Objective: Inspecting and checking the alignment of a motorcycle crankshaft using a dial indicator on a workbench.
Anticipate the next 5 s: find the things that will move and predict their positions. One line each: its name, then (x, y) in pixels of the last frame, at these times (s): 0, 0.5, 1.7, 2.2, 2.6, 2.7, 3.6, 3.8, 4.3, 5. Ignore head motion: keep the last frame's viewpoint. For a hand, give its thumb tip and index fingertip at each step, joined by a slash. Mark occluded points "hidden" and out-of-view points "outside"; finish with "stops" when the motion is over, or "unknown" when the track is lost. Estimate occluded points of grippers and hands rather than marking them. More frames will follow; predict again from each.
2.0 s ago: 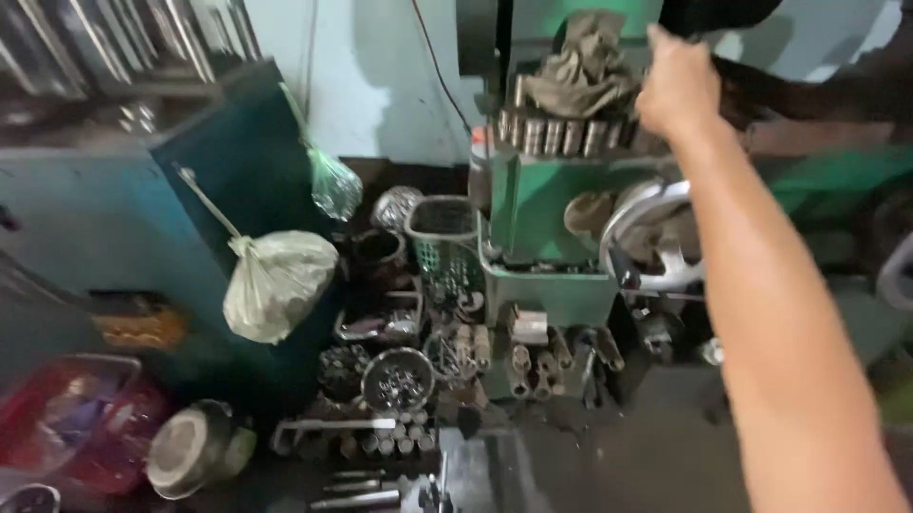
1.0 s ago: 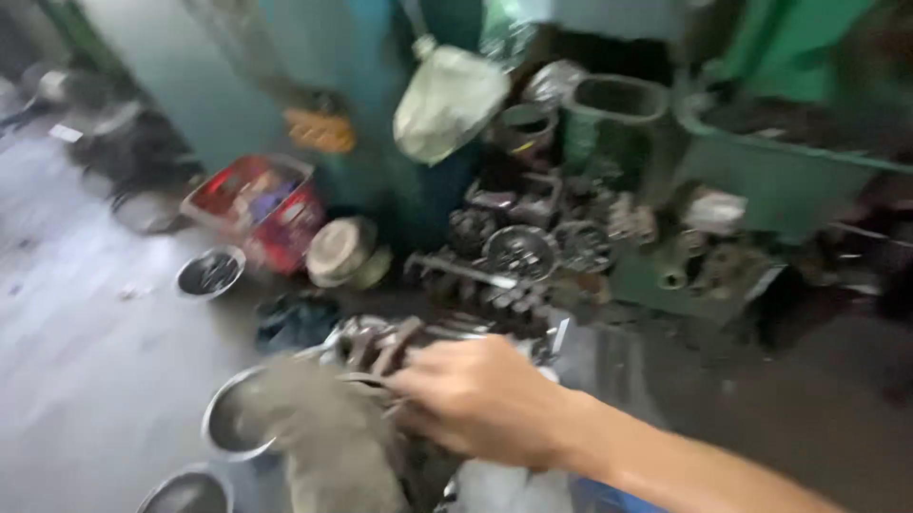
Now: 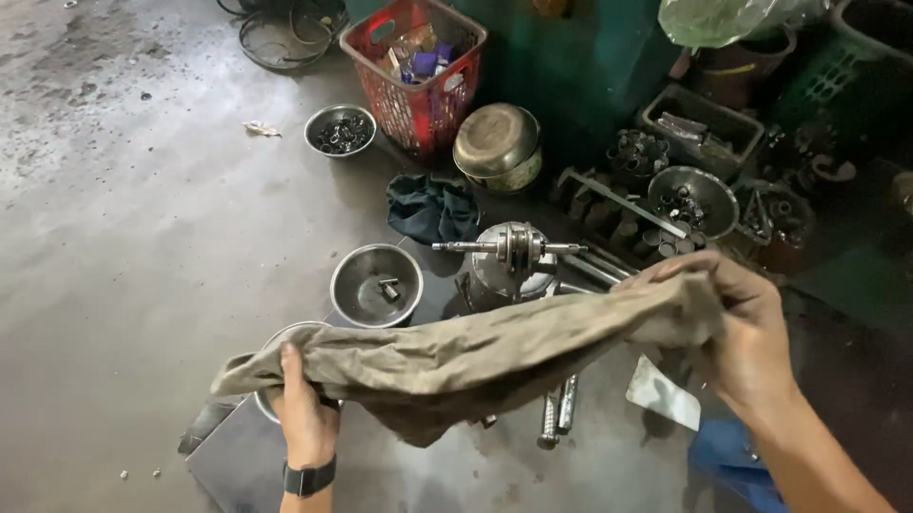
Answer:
grey-brown cloth rag: (471, 356) (456, 345) outside outside outside outside outside outside outside outside
steel motorcycle crankshaft: (516, 248) (516, 248) (516, 248) (516, 248) (516, 248) (516, 248) (516, 248) (516, 248) (516, 240) (671, 343)
left hand: (290, 345)/(302, 337) (317, 314)/(314, 300) (468, 438)/(469, 417) outside/(488, 490) (479, 507)/(468, 485) (488, 498)/(475, 472) (553, 464)/(542, 454) (576, 366)/(576, 353) (510, 278)/(491, 244) (662, 304)/(671, 295)
right hand: (686, 282)/(666, 276) (647, 344)/(662, 285) outside unknown

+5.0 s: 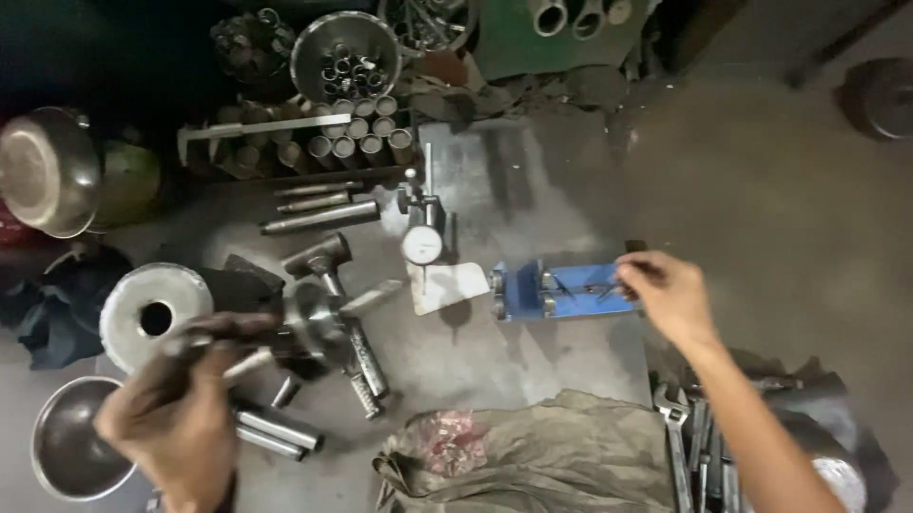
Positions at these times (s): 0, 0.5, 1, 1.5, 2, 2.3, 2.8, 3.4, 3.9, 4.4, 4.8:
steel motorcycle crankshaft: (314, 328) (524, 287) (516, 284) (511, 281) (545, 283) (550, 280) (541, 282) (529, 288) stops
left hand: (219, 335)/(217, 316) (519, 295)/(519, 280) (517, 293)/(520, 274) (517, 282)/(512, 262) (551, 281)/(556, 271) (557, 282)/(565, 272) (551, 281)/(557, 265) (549, 378)/(564, 349) (491, 334)/(487, 319) (485, 290)/(489, 271) (484, 288)/(490, 272)
right hand: (625, 267)/(620, 261) (568, 294)/(569, 277) (599, 294)/(622, 281) (538, 310)/(540, 263) (532, 313)/(527, 270) (535, 308)/(530, 271) (553, 307)/(550, 269) (582, 303)/(595, 300) (612, 279)/(627, 285) (537, 307)/(532, 270) (543, 309)/(539, 268)

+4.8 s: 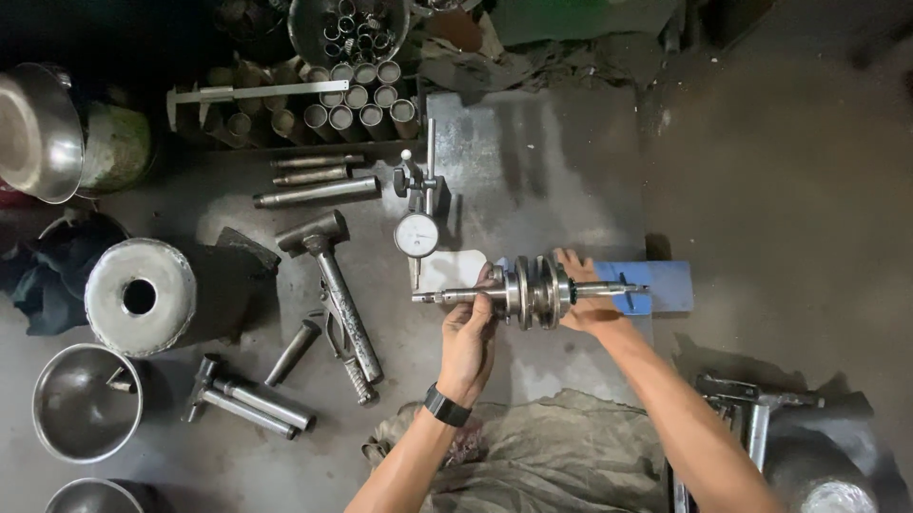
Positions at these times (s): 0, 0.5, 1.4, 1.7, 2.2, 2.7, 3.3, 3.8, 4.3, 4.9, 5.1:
left hand: (482, 293)/(492, 272) (482, 293)/(491, 270) (489, 298)/(488, 270) (489, 299)/(488, 272) (484, 297)/(486, 271) (486, 299)/(487, 272) (490, 300)/(489, 272) (488, 300)/(486, 271) (510, 313)/(488, 275) stops
right hand: (548, 308)/(548, 264) (547, 308)/(551, 269) (545, 311)/(545, 270) (545, 303)/(544, 266) (539, 313)/(541, 267) (539, 310)/(541, 275) (541, 306)/(546, 272) (566, 314)/(565, 271) (607, 289)/(603, 310) (615, 298)/(606, 288) (610, 295)/(609, 304)

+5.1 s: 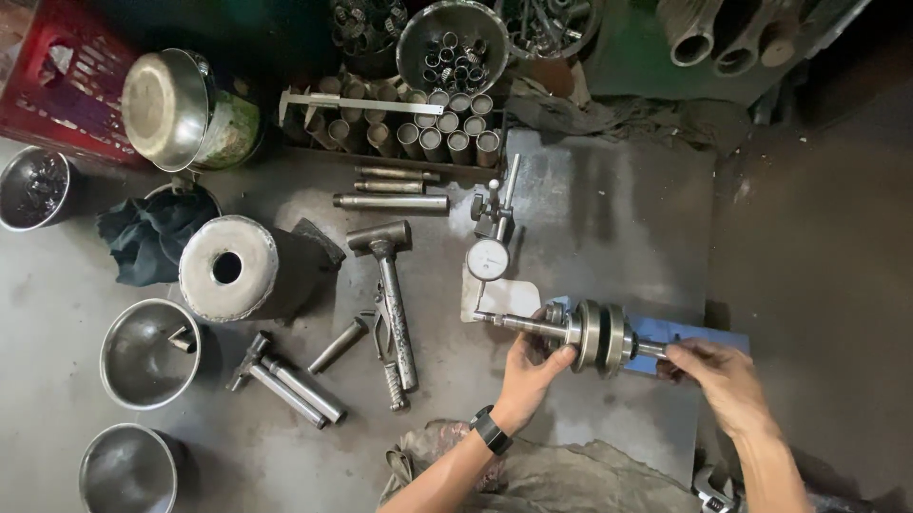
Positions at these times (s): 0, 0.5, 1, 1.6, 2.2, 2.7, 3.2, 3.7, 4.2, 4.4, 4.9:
left hand: (569, 350)/(549, 308) (571, 351)/(550, 308) (571, 350)/(550, 309) (570, 349)/(551, 309) (570, 348)/(551, 308) (547, 333)/(549, 307) (550, 333)/(551, 310) (557, 335)/(553, 307) (566, 342)/(554, 310) stops
right hand: (672, 351)/(668, 360) (682, 339)/(667, 353) (674, 358)/(670, 336) (665, 358)/(662, 333) (660, 363)/(662, 345) (661, 350)/(655, 353) (691, 333)/(676, 322) (628, 358)/(638, 359) (642, 344)/(644, 343) (680, 346)/(695, 339) (715, 370)/(719, 370)

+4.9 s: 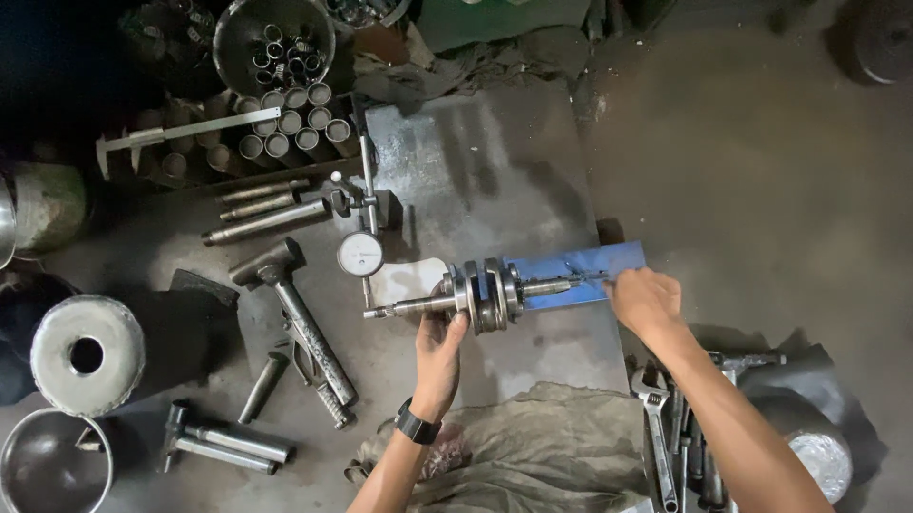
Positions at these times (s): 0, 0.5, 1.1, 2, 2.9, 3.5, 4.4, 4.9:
steel motorcycle crankshaft: (485, 295) (487, 296) (489, 300) (490, 298) (494, 311) stops
dial indicator on magnetic stand: (361, 251) (361, 251) (361, 251) (361, 251) (361, 251) (362, 266) (366, 261) (388, 278)
left hand: (462, 316)/(446, 285) (464, 319)/(449, 289) (466, 324)/(445, 290) (455, 333)/(435, 300) (364, 247)/(370, 260) (380, 225)/(388, 246) (351, 235)/(385, 237) (374, 258)/(391, 258)
right hand: (615, 289)/(620, 288) (583, 268)/(592, 284) (590, 290)/(604, 291) (568, 323)/(587, 310) (426, 405)/(424, 373) (398, 402)/(398, 390) (404, 390)/(405, 381) (584, 289)/(593, 285)

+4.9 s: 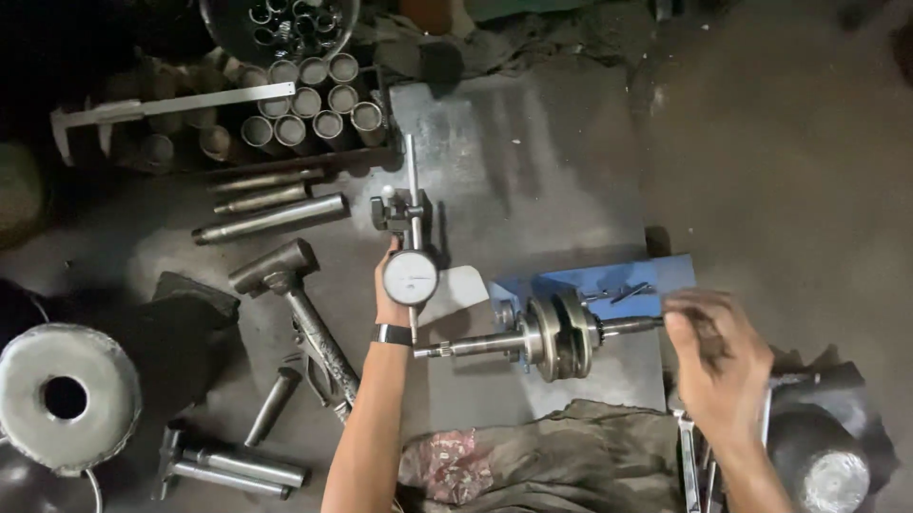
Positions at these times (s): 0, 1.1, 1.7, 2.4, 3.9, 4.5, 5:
dial indicator on magnetic stand: (411, 272) (419, 276) (433, 277) (429, 261) (412, 257) stops
left hand: (391, 245)/(411, 246) (399, 246)/(372, 191) (408, 239)/(391, 194) (402, 258)/(388, 218) (414, 213)/(424, 210) (418, 207)/(427, 221) (413, 208)/(428, 218)
right hand: (675, 319)/(683, 314) (651, 304)/(637, 317) (670, 306)/(663, 328) (733, 335)/(735, 339) (498, 469)/(501, 460) stops

